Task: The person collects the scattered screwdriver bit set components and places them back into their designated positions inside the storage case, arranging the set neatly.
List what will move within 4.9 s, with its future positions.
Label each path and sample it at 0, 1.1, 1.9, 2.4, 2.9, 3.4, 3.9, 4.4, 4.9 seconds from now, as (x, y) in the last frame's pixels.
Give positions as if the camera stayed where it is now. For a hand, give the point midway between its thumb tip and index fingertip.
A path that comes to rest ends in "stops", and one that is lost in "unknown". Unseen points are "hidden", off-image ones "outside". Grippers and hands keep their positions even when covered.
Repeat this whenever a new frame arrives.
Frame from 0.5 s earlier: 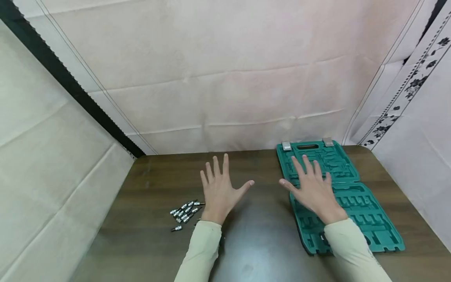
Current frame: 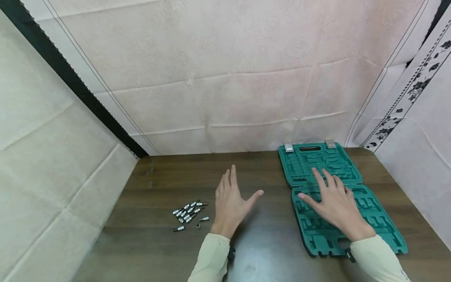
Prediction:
green plastic tool case: (335, 193) (335, 193) (335, 193) (325, 194) (320, 195) (314, 195) (305, 194) (298, 193) (290, 193)
left hand: (246, 178) (279, 213) (297, 222) (297, 224) (291, 224) (286, 224) (277, 221) (268, 221) (259, 221)
right hand: (305, 180) (348, 198) (347, 202) (345, 202) (343, 203) (335, 201) (325, 199) (317, 200) (309, 200)

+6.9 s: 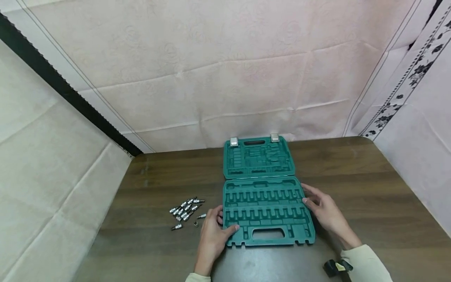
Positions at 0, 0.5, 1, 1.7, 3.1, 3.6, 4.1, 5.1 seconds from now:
chrome socket screwdriver bit: (196, 223) (196, 223) (196, 223) (196, 223) (197, 223) (199, 225) (198, 231) (198, 234)
left hand: (229, 215) (226, 217) (226, 217) (226, 217) (200, 223) (197, 227) (197, 231) (199, 236)
right hand: (300, 192) (297, 192) (299, 197) (302, 207) stops

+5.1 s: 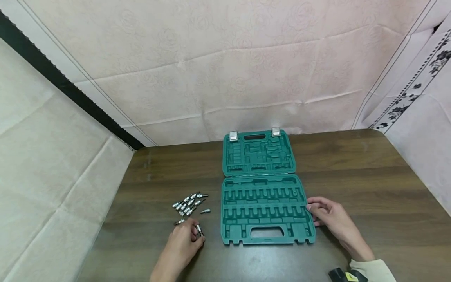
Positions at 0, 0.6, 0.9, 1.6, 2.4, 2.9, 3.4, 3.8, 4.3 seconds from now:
chrome socket screwdriver bit: (199, 230) (205, 229) (207, 228) (211, 214) (223, 199) (228, 195) (232, 195) stops
left hand: (201, 233) (205, 234) (205, 234) (211, 216) (223, 199) (229, 196) (232, 196) stops

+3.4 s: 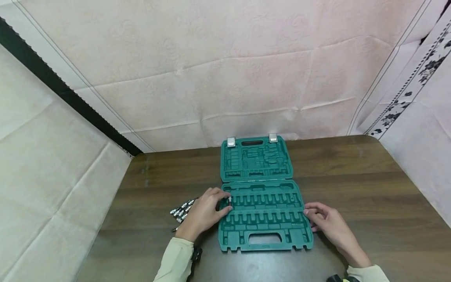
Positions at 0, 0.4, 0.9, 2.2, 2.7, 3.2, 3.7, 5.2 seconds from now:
chrome socket screwdriver bit: (204, 217) (204, 217) (204, 217) (204, 217) (204, 217) (203, 218) (203, 221) (214, 209)
left hand: (230, 202) (231, 201) (231, 202) (225, 198) (209, 208) (205, 221) (203, 222) (214, 212)

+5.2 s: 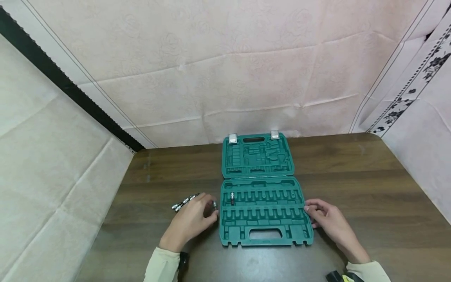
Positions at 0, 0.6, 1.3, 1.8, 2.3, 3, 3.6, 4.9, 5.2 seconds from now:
chrome socket screwdriver bit: (215, 205) (227, 199) (237, 196) stops
left hand: (215, 208) (227, 199) (237, 197) (239, 196) (239, 197) (239, 199) (229, 195) (183, 225) (181, 228)

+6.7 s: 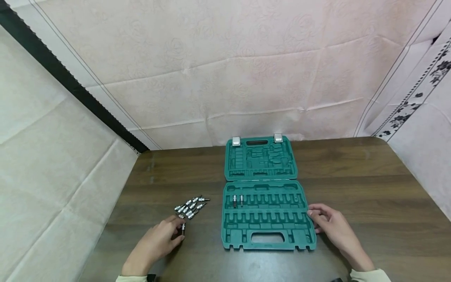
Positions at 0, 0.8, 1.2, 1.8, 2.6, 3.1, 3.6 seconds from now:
chrome socket screwdriver bit: (183, 228) (193, 222) (202, 216) (215, 208) (230, 202) (239, 199) (246, 198)
left hand: (184, 232) (193, 224) (202, 219) (215, 210) (230, 203) (239, 201) (246, 199)

